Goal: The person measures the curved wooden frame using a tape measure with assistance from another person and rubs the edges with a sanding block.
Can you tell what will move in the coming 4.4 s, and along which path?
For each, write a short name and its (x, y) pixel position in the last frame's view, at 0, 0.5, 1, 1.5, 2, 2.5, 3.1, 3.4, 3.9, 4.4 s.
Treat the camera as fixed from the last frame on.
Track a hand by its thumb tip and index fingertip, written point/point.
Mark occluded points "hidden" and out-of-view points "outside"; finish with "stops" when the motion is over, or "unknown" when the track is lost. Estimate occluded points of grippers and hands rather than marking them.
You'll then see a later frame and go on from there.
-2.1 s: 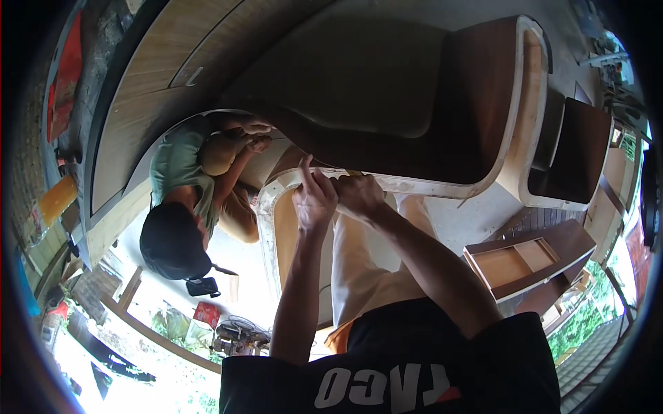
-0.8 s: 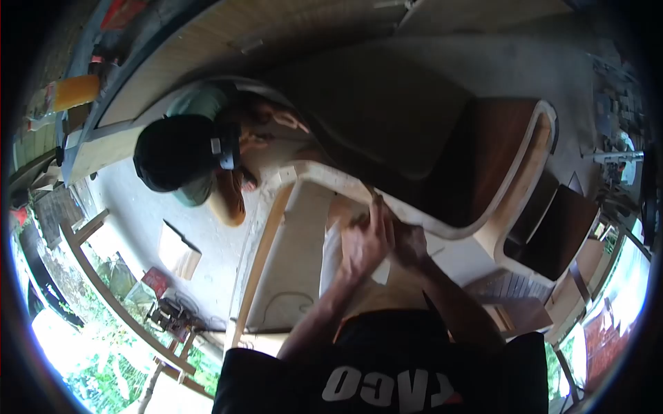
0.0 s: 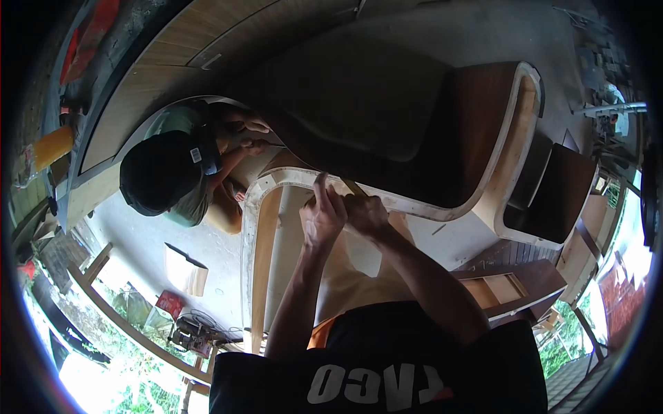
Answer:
yellow measuring tape: (354, 188) (347, 181) (345, 193) (341, 211) (349, 204) (356, 199) (359, 183) (360, 186) (344, 182) (330, 179)
left hand: (331, 189)/(323, 173) (316, 177)/(310, 164) (316, 170)/(309, 158) (380, 253)/(316, 239) (348, 203)/(319, 190) (332, 225)/(311, 213) (331, 190)/(313, 181) (327, 194)/(311, 187) (329, 167)/(308, 159) (279, 140)/(266, 145)
right hand: (341, 208)/(344, 207) (326, 196)/(330, 196) (319, 179)/(318, 167) (372, 262)/(373, 244) (363, 213)/(363, 204) (350, 228)/(356, 229) (343, 202)/(346, 195) (340, 206)/(341, 204) (334, 187)/(336, 179) (339, 197)/(344, 190)

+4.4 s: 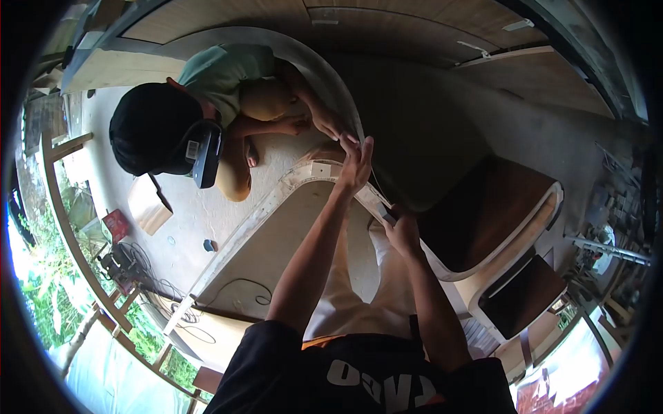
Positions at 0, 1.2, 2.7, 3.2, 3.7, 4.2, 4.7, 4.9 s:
yellow measuring tape: (381, 199) (434, 258) (414, 218) (412, 227) hidden hidden hidden hidden
grey sanding block: (391, 217) (432, 349) (401, 236) (395, 242) (396, 240) (391, 241) (399, 240) (407, 251)
left hand: (368, 139)/(342, 133) (442, 284)/(431, 262) (386, 210)/(371, 194) (389, 215)/(368, 193) (390, 216)/(370, 192) (386, 218)/(367, 194) (393, 222)/(372, 195) (388, 218)/(373, 194)
right hand: (382, 219)/(388, 215) (427, 340)/(438, 333) (401, 237)/(409, 236) (397, 245)/(402, 237) (394, 245)/(401, 238) (393, 246)/(401, 242) (394, 244)/(400, 238) (400, 254)/(405, 250)

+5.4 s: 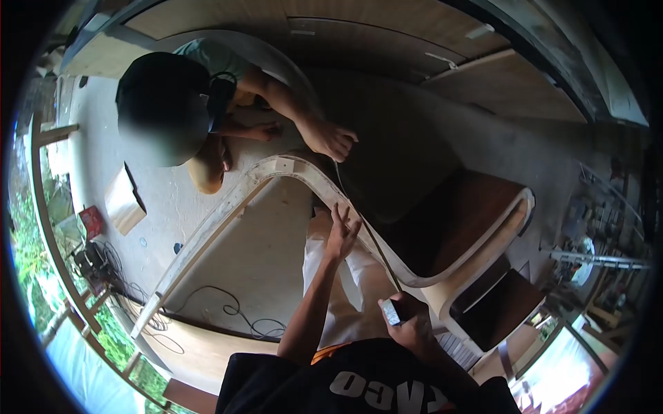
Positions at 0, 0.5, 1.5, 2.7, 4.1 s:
yellow measuring tape: (383, 259) (399, 257) (379, 227) hidden hidden
grey sanding block: (391, 312) (394, 297) (354, 244) (320, 185) (328, 173)
left hand: (358, 221)/(334, 203) (370, 221)/(350, 201) (352, 229)/(341, 202) (330, 216)/(331, 203) (327, 207)/(322, 199)
right hand: (381, 306)/(391, 307) (386, 298)/(395, 286) (356, 244)/(362, 240) (319, 193)/(330, 199) (326, 181)/(330, 158)

